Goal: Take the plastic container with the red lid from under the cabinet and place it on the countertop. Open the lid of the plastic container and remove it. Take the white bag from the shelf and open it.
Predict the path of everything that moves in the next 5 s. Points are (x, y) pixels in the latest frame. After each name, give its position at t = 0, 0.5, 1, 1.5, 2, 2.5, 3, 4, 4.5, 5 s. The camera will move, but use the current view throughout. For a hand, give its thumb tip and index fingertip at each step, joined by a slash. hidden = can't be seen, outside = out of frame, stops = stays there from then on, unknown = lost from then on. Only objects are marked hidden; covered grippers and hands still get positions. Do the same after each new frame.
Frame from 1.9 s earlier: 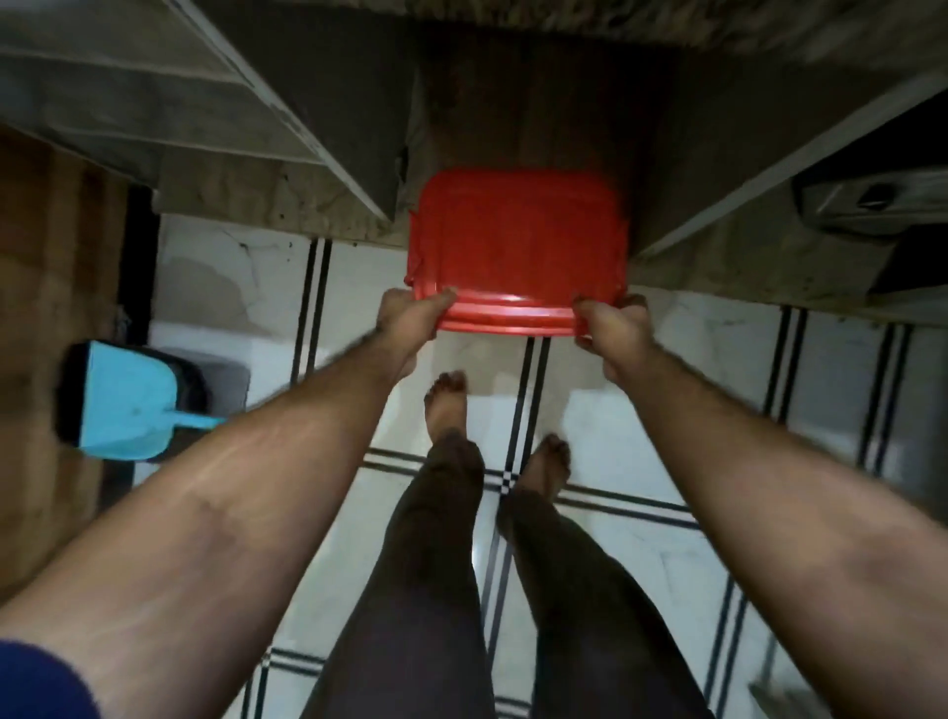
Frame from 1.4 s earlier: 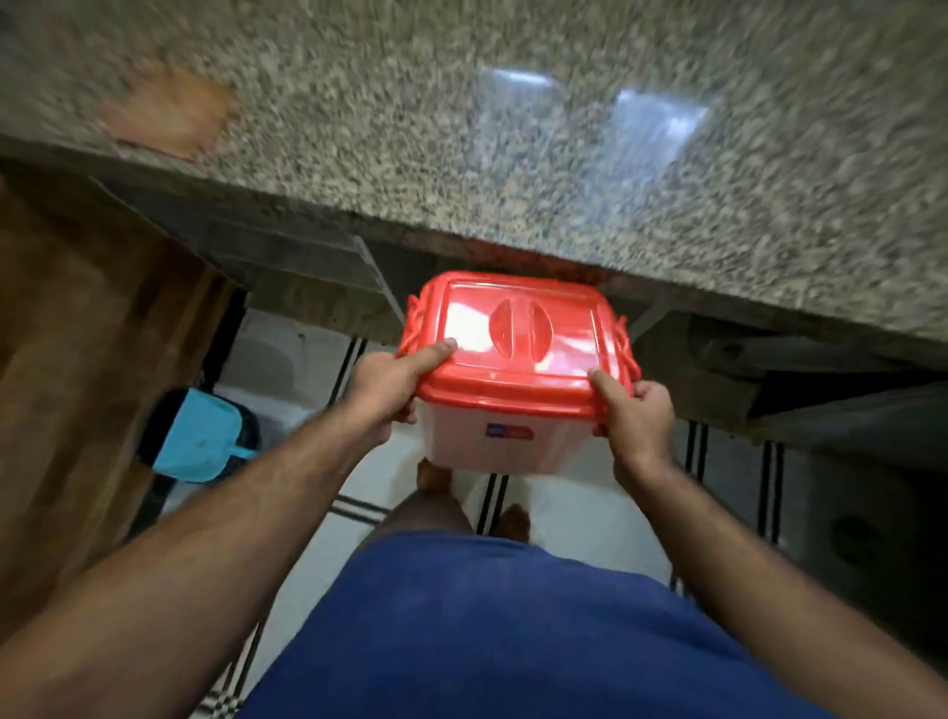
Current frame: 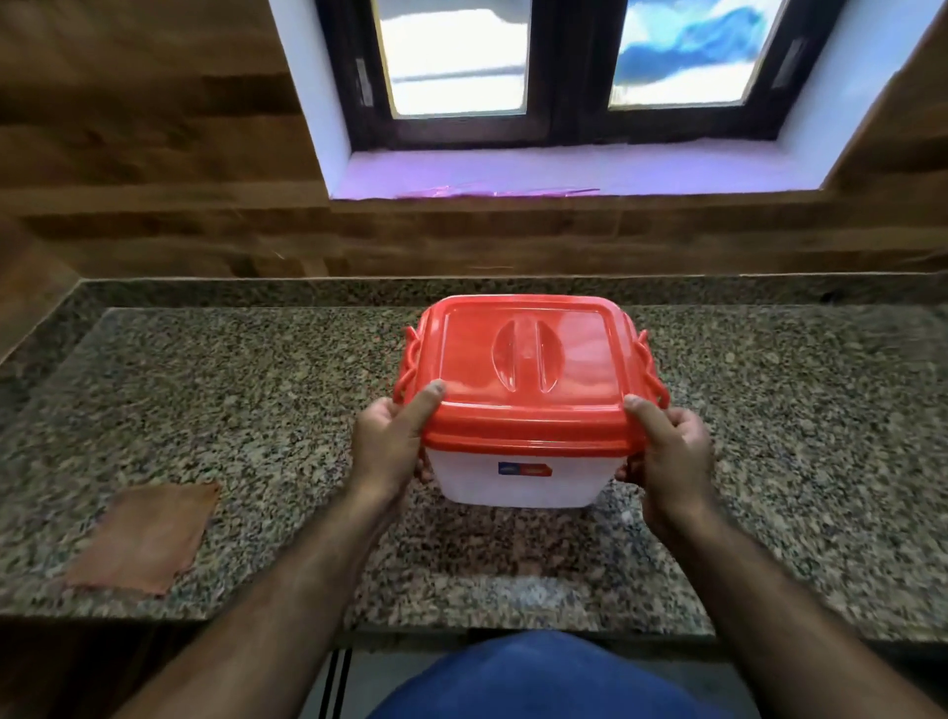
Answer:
translucent plastic container: (526, 437) (522, 425) (522, 425) (522, 425) (522, 425) (530, 386) (533, 375) (520, 416) stops
red plastic lid: (527, 366) (528, 368) (528, 368) (525, 365) (531, 317) (676, 172) (680, 302) (745, 385) hidden hidden
left hand: (436, 385)/(428, 407) (406, 352)/(402, 391) (404, 394)/(415, 423) (392, 360)/(417, 377) (377, 353)/(411, 368) (594, 453)/(554, 436) (596, 445)/(553, 441) (562, 386)/(536, 394) (22, 75)/outside unknown
right hand: (629, 397)/(640, 416) (647, 350)/(645, 404) (672, 375)/(641, 397) (626, 333)/(635, 371) (611, 303)/(625, 286) (730, 202)/(818, 168) (703, 336)/(707, 313) (636, 278)/(640, 300) (110, 24)/(156, 37) outside

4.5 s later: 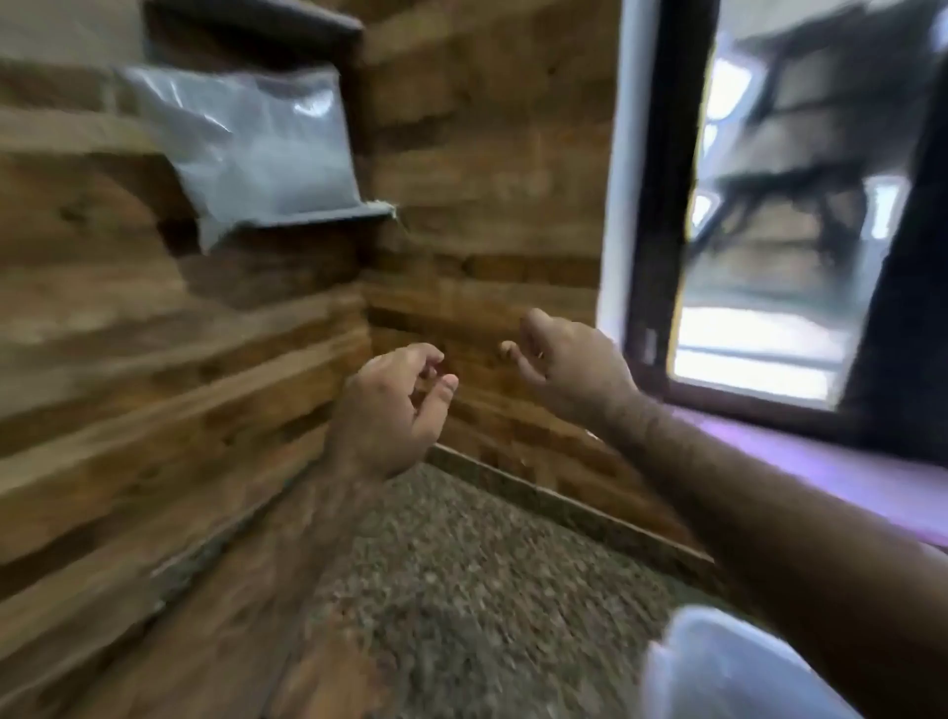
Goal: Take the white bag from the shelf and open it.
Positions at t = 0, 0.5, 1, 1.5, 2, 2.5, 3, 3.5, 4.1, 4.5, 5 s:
white zip bag: (259, 151) (210, 136) (217, 149) (196, 115) (226, 434) outside outside outside outside outside (420, 684)
left hand: (450, 376)/(441, 360) (155, 105)/(112, 56) (141, 71)/(132, 84) outside/(91, 23) (228, 379)/(212, 410) outside outside outside outside outside (449, 616)/(427, 699)
right hand: (508, 344)/(529, 350) (314, 127)/(296, 93) (285, 82)/(285, 85) (277, 27)/(277, 39) (404, 334)/(402, 345) (519, 586)/(510, 594) (500, 635)/(488, 639) outside (486, 643)/(533, 666) (572, 500)/(608, 519) (525, 534)/(599, 595)

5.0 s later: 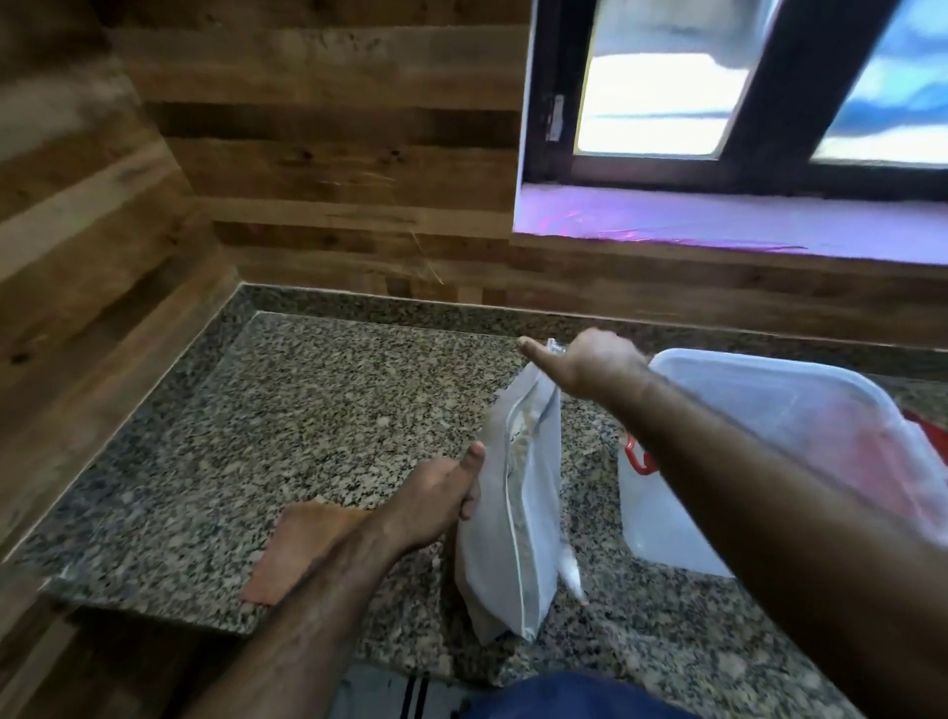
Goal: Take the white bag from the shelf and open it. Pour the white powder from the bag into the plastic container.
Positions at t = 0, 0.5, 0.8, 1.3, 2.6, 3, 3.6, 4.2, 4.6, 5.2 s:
white zip bag: (511, 504) (517, 501) (518, 502) (500, 485) (566, 175) (635, 233) (711, 282) (749, 320) (777, 352) (830, 384)
left hand: (479, 439)/(473, 514) (540, 488)/(508, 492) (546, 487)/(505, 496) (411, 357)/(423, 425) outside/(430, 71) outside/(521, 67) (687, 30)/(642, 121) (789, 70)/(710, 160) (857, 127)/(764, 197) (945, 190)/(863, 226)
right hand: (519, 340)/(586, 373) (523, 395)/(563, 425) (538, 417)/(553, 440) (476, 365)/(517, 397) (673, 11)/(728, 84) (773, 121)/(806, 179) (857, 231)/(795, 272) (837, 304)/(828, 351) (861, 353)/(836, 391) outside

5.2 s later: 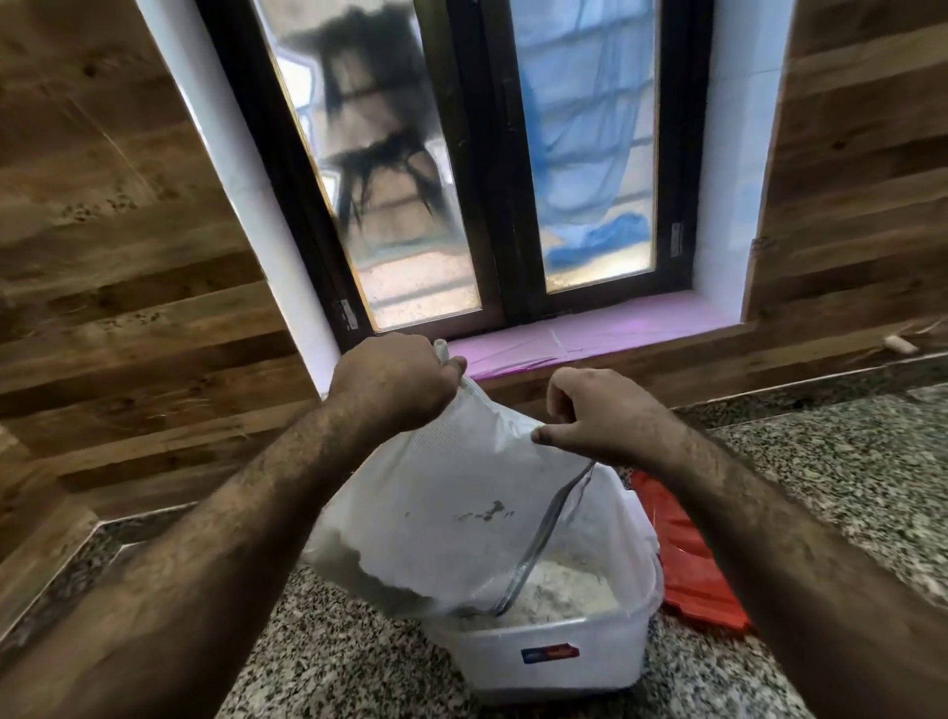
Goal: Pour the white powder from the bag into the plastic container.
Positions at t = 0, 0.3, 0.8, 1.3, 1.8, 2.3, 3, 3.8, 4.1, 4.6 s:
white zip bag: (444, 501) (454, 521) (464, 531) (458, 517) (458, 521) (472, 520) (504, 498) (499, 506) (505, 493) (513, 492)
left hand: (462, 348)/(420, 384) (493, 369)/(458, 385) (511, 379)/(480, 390) (404, 424)/(377, 456) (295, 506)/(331, 517) (307, 457)/(327, 496) (370, 375)/(368, 428) (367, 385)/(380, 434) (341, 409)/(383, 392) (333, 451)/(367, 426)
right hand: (532, 434)/(556, 418) (524, 488)/(515, 427) (487, 454)/(509, 445) (514, 438)/(514, 446) (523, 444)/(525, 455) (553, 447)/(545, 451) (622, 454)/(605, 422) (589, 499)/(569, 422) (587, 451)/(578, 430) (594, 463)/(583, 449)

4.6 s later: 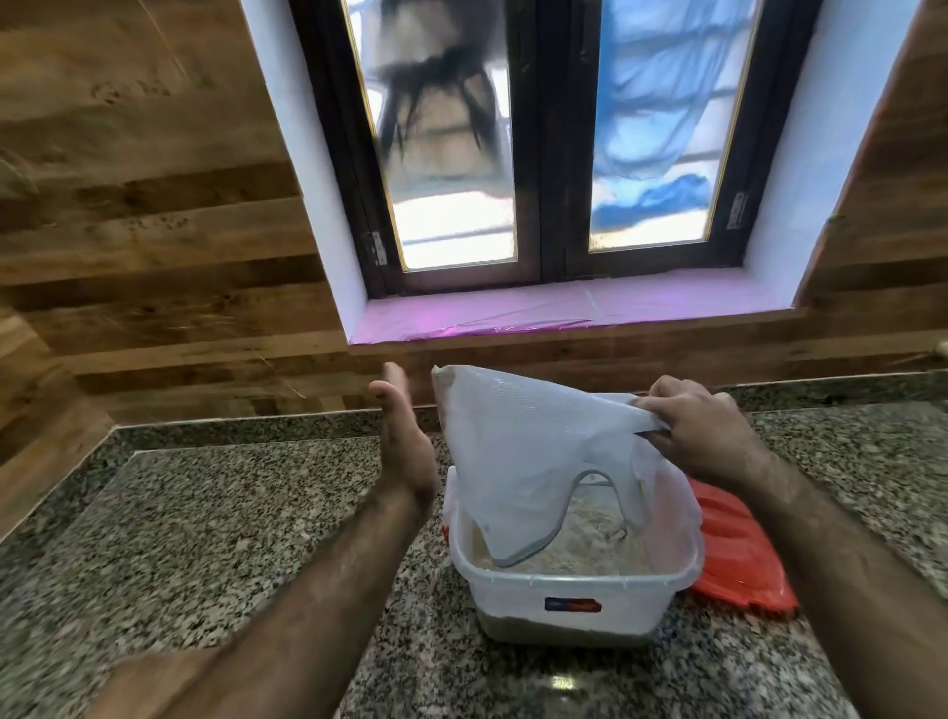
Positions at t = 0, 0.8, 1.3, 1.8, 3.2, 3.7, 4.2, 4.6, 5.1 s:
white zip bag: (541, 448) (552, 458) (546, 460) (548, 460) (541, 458) (535, 462) (539, 461) (550, 467) (551, 467)
left hand: (375, 379)/(402, 361) (463, 404)/(469, 396) (448, 385)/(451, 374) (455, 374)/(455, 363) (495, 406)/(456, 314) (512, 368)/(461, 384) (514, 363)/(465, 384) (534, 370)/(495, 369) (529, 409)/(490, 360)
right hand: (631, 429)/(619, 414) (639, 435)/(623, 421) (552, 411)/(557, 387) (560, 390)/(552, 397) (559, 392)/(556, 395) (564, 379)/(590, 312) (575, 412)/(610, 337) (580, 387)/(597, 395) (570, 374)/(588, 383)

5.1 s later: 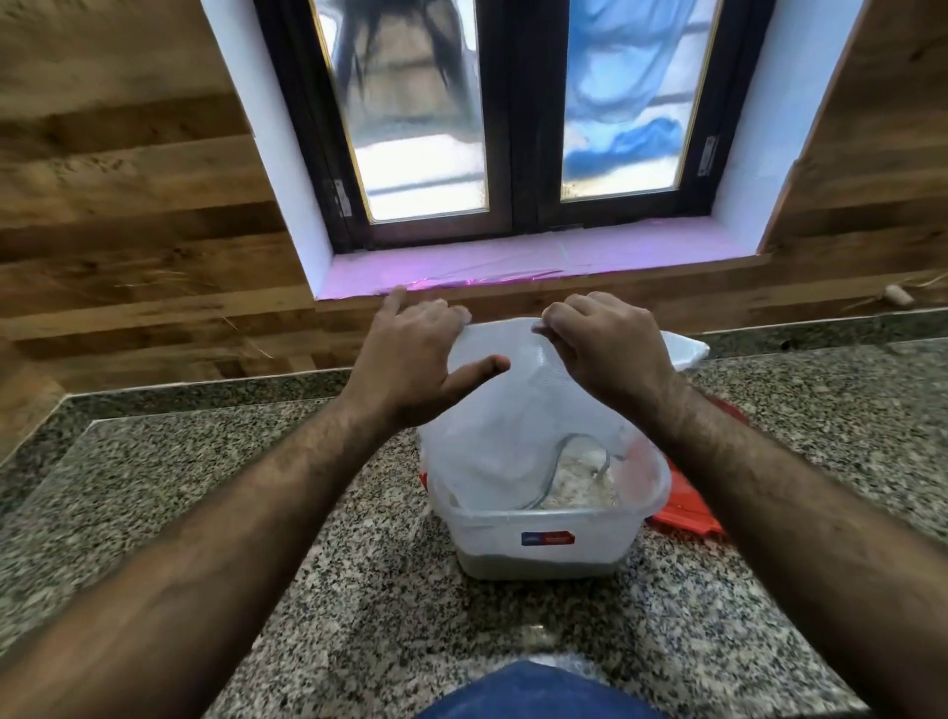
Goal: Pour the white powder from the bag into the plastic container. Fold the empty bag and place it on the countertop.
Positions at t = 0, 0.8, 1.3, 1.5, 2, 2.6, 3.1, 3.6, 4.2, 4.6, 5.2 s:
white zip bag: (526, 408) (511, 381) (496, 359) (478, 352) (476, 363) (469, 352) (450, 377) (317, 445) (298, 580) (281, 582) (293, 572)
left hand: (503, 349)/(463, 304) (464, 276)/(411, 305) (407, 266)/(367, 315) (373, 272)/(346, 325) (364, 284)/(342, 339) (349, 294)/(338, 344) (339, 339)/(359, 373) (201, 440)/(230, 463) (199, 591)/(215, 598) (248, 539)/(244, 491) (283, 564)/(268, 511)
right hand: (544, 315)/(561, 324) (536, 304)/(549, 253) (594, 266)/(664, 209) (627, 258)/(624, 261) (618, 266)/(584, 319) (656, 265)/(619, 305) (564, 302)/(562, 308) (380, 324)/(394, 326) (338, 478)/(380, 438) (269, 532)/(287, 480) (270, 579)/(317, 493)

